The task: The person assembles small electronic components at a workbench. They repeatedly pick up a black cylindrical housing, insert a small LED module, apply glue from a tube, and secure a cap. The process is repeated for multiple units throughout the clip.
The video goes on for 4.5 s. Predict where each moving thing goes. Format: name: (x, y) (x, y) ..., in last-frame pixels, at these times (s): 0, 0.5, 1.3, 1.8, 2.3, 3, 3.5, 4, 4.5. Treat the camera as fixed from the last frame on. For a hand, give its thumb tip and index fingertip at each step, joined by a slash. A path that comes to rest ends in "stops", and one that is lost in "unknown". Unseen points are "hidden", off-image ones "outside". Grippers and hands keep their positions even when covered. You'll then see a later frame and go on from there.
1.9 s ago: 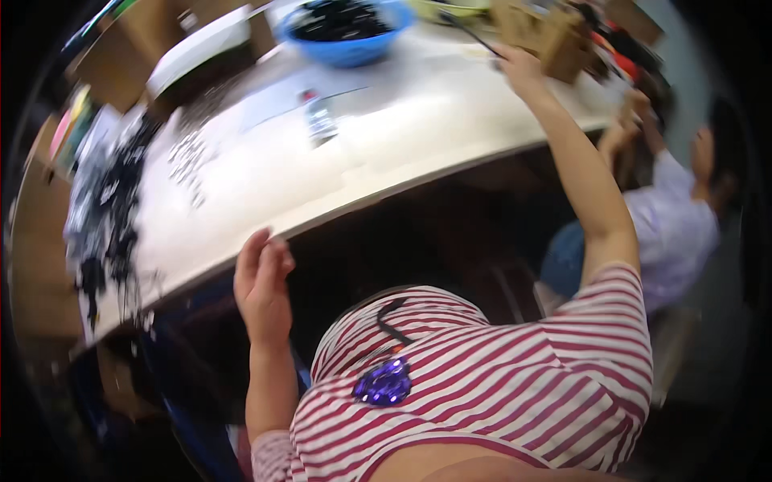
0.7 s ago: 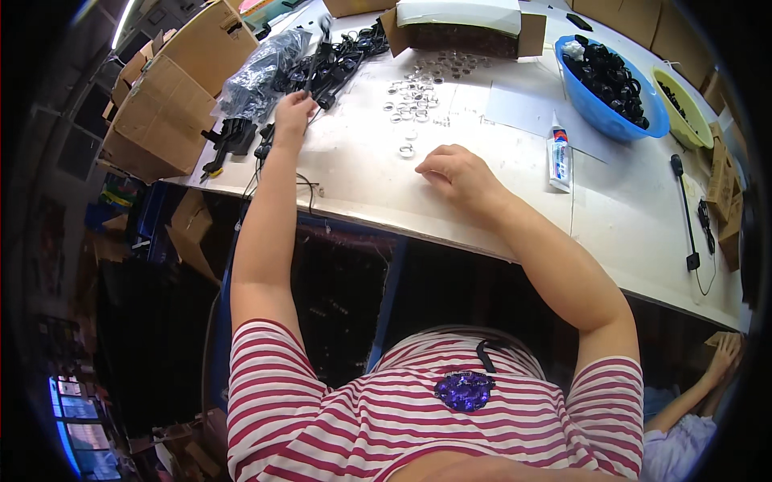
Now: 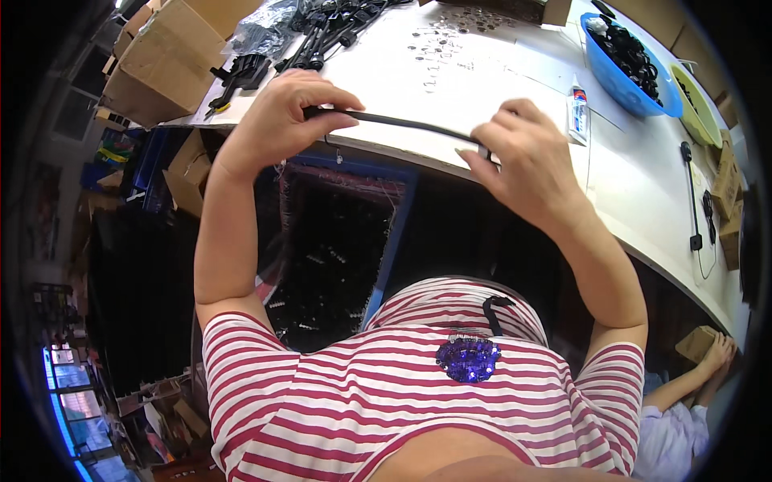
black gooseneck lamp with cord: (404, 123) (459, 214) (402, 179) (434, 215) (500, 252) (498, 258) (497, 264) (503, 256) (517, 251)
left hand: (337, 107)/(346, 92) (397, 161)/(428, 134) (353, 150)/(370, 104) (426, 191)/(437, 153) (501, 257)/(508, 231) (474, 244)/(476, 235) (477, 264)/(477, 259) (480, 250)/(483, 249) (487, 255)/(487, 253)
right hand: (476, 151)/(488, 140) (487, 263)/(497, 249) (497, 253)/(501, 248) (510, 244)/(510, 233) (497, 233)/(497, 224) (501, 260)/(502, 255) (500, 264)/(502, 265) (504, 258)/(498, 253) (503, 258)/(503, 247)

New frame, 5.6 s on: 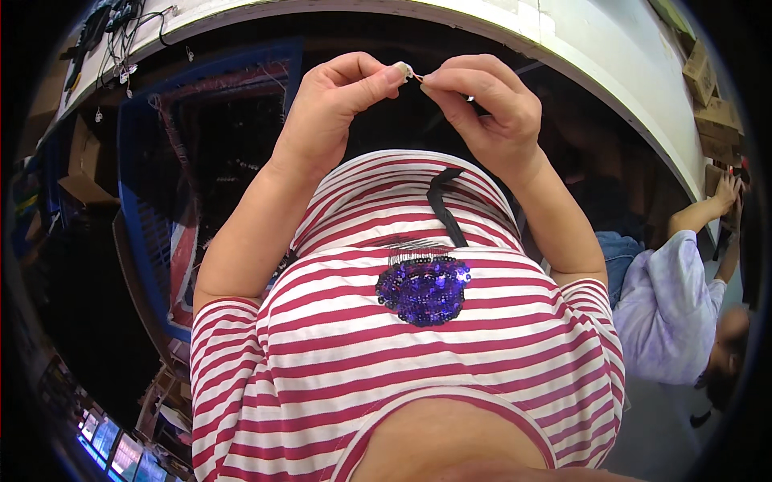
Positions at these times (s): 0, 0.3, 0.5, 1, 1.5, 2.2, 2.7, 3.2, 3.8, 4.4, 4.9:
black gooseneck lamp with cord: (434, 84) (428, 83) (427, 86) (437, 90) (342, 31) (352, 47) (359, 91) (364, 92) (368, 84) (366, 70) (360, 91)
white glue tube: outside outside outside outside outside (421, 64) (421, 119) (422, 123) (428, 117) (517, 146) (482, 173)
left hand: (396, 75)/(398, 83) (396, 73)/(397, 85) (404, 82)/(401, 92) (440, 116)/(435, 60) (386, 33)/(387, 24) (409, 53)/(406, 38) (415, 103)/(409, 88) (418, 112)/(411, 94) (426, 107)/(416, 92) (414, 94)/(417, 66) (406, 109)/(415, 83)
right hand: (434, 93)/(435, 80) (430, 92)/(426, 80) (424, 89)/(424, 74) (451, 46)/(444, 52) outside (425, 39)/(427, 44) (408, 96)/(430, 105) (412, 97)/(439, 112) (416, 95)/(447, 104) (490, 56)/(502, 137) (431, 86)/(430, 145)

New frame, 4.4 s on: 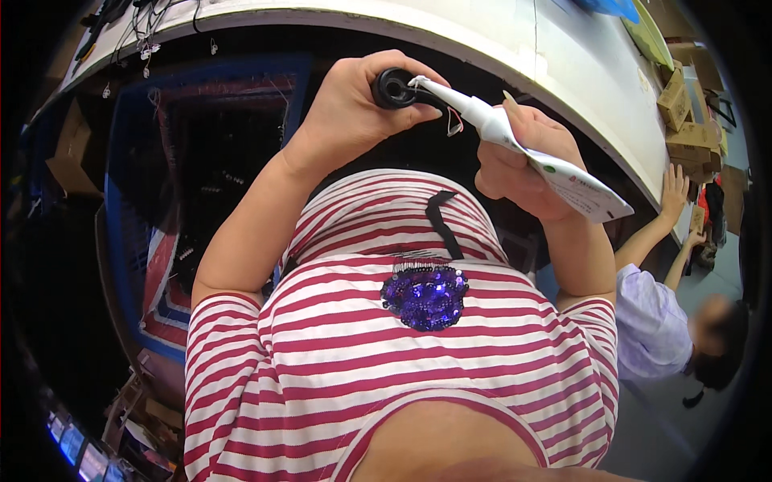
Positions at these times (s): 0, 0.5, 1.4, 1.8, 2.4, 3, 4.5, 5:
black gooseneck lamp with cord: (394, 89) (388, 106) (403, 81) (441, 83) (380, 47) (406, 66) (421, 19) (433, 32)
white glue tube: (531, 154) (501, 173) (554, 103) (531, 6) outside stops
small clear lens: hidden hidden hidden hidden hidden hidden (437, 4) (436, 27)
left hand: (433, 115)/(439, 92) (424, 128)/(437, 106) (434, 110)/(436, 78) (451, 103)/(465, 66) (441, 20)/outside (466, 64)/(460, 22) (427, 29)/(433, 33) (442, 44)/(448, 38)
right hand: (508, 89)/(511, 152) (457, 108)/(452, 156) (536, 45)/(518, 74) outside (386, 150)/(378, 150) (393, 145)/(394, 150) (454, 9)/outside outside

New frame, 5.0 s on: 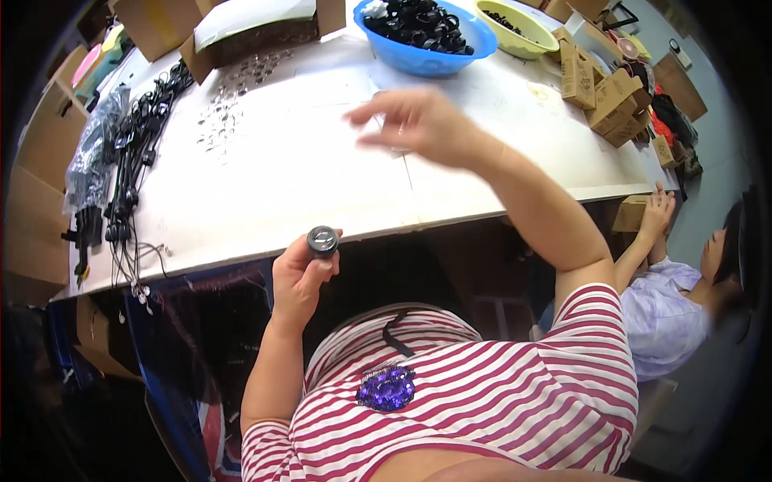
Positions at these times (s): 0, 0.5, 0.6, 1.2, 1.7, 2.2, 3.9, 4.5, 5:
black gooseneck lamp with cord: (322, 243) (301, 248) (305, 247) (309, 265) (330, 270) (342, 280) (324, 286) (556, 103) (559, 124)
black gooseneck lamp with cord: hidden hidden hidden hidden hidden hidden hidden (115, 193) (118, 177)
black ring cap: hidden hidden (439, 43) (348, 175) (340, 260) (362, 262) (270, 232) (536, 71) (540, 84)
small clear lens: (322, 237) (301, 241) (305, 241) (308, 259) hidden hidden hidden hidden hidden
left hand: (330, 256)/(337, 236) (307, 262)/(317, 239) (309, 262)/(320, 239) (311, 279)/(319, 252) (339, 285)/(341, 264) (360, 288)/(356, 263) (270, 258)/(291, 229) (135, 192)/(115, 189) (111, 186)/(120, 193)
right hand: (369, 136)/(357, 116) (435, 50)/(437, 42) (436, 43)/(443, 37) (352, 186)/(344, 166) (351, 274)/(325, 250) (371, 285)/(361, 245) (356, 309)/(348, 301) (571, 123)/(569, 121) (478, 114)/(474, 92)

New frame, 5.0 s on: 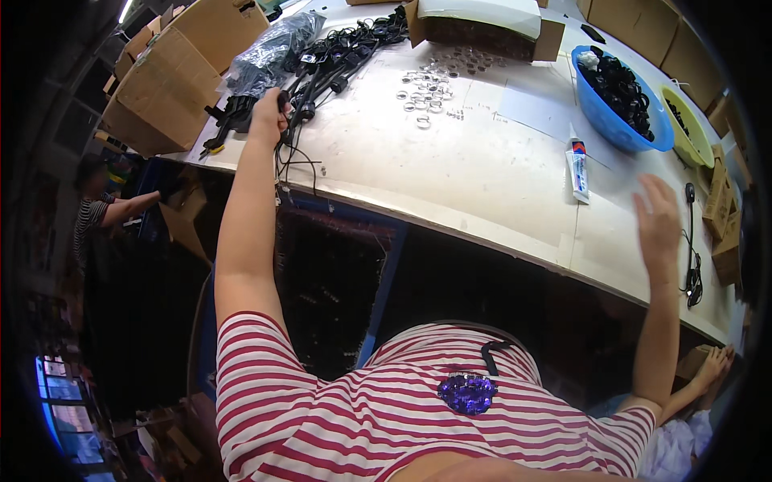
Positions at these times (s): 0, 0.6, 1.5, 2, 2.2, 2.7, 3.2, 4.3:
black gooseneck lamp with cord: (289, 89) (272, 60) (409, 174) (449, 278) (445, 269) (448, 291) (489, 305) (488, 314)
left hand: (280, 93)/(285, 103) (248, 102)/(272, 87) (297, 206)/(328, 184) (357, 244)/(399, 204) (354, 246)/(390, 195) (418, 266)/(447, 208) (494, 312)/(496, 283) (464, 300)/(461, 296)
right hand: (641, 195)/(644, 174) (522, 184)/(519, 178) (503, 195)/(505, 157) (487, 308)/(496, 301) (482, 309)/(492, 286) (493, 307)/(493, 296) (492, 294)/(487, 288) (484, 306)/(485, 305)

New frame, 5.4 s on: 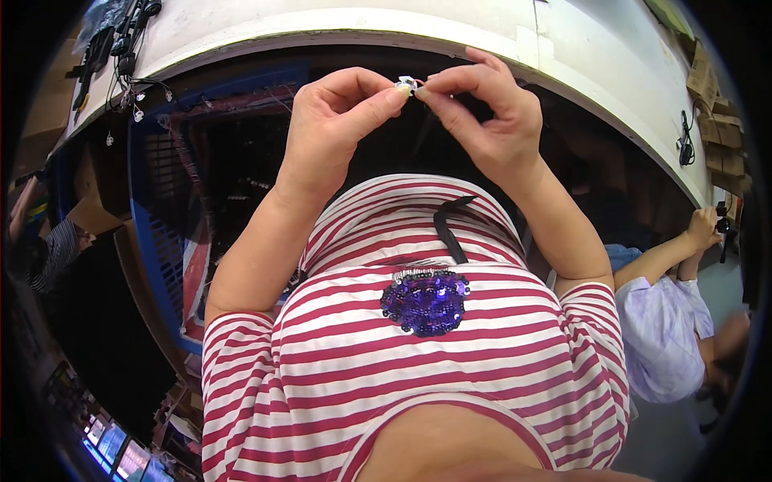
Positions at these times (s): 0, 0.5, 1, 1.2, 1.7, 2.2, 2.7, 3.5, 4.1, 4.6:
black gooseneck lamp with cord: (432, 92) (436, 99) (422, 87) (393, 83) (384, 107) (368, 103) (392, 118) (395, 122) (386, 122) (378, 127)
white glue tube: outside outside outside outside outside (447, 138) (455, 152) (455, 164) (452, 164) (524, 185)
left hand: (398, 97)/(403, 94) (400, 102)/(405, 100) (415, 96)/(428, 68) (430, 98)/(417, 87) (416, 117)/(411, 101) (424, 118)/(420, 87) (444, 137)/(435, 111) (446, 143)/(438, 129) (437, 147)/(430, 131) (405, 149)/(411, 132)
right hand: (432, 102)/(434, 87) (422, 107)/(421, 92) (474, 88)/(475, 83) (480, 114)/(457, 107) outside (440, 114)/(455, 108) (442, 124)/(457, 123) (439, 133)/(461, 142) (430, 132)/(455, 138) (476, 143)/(471, 175)

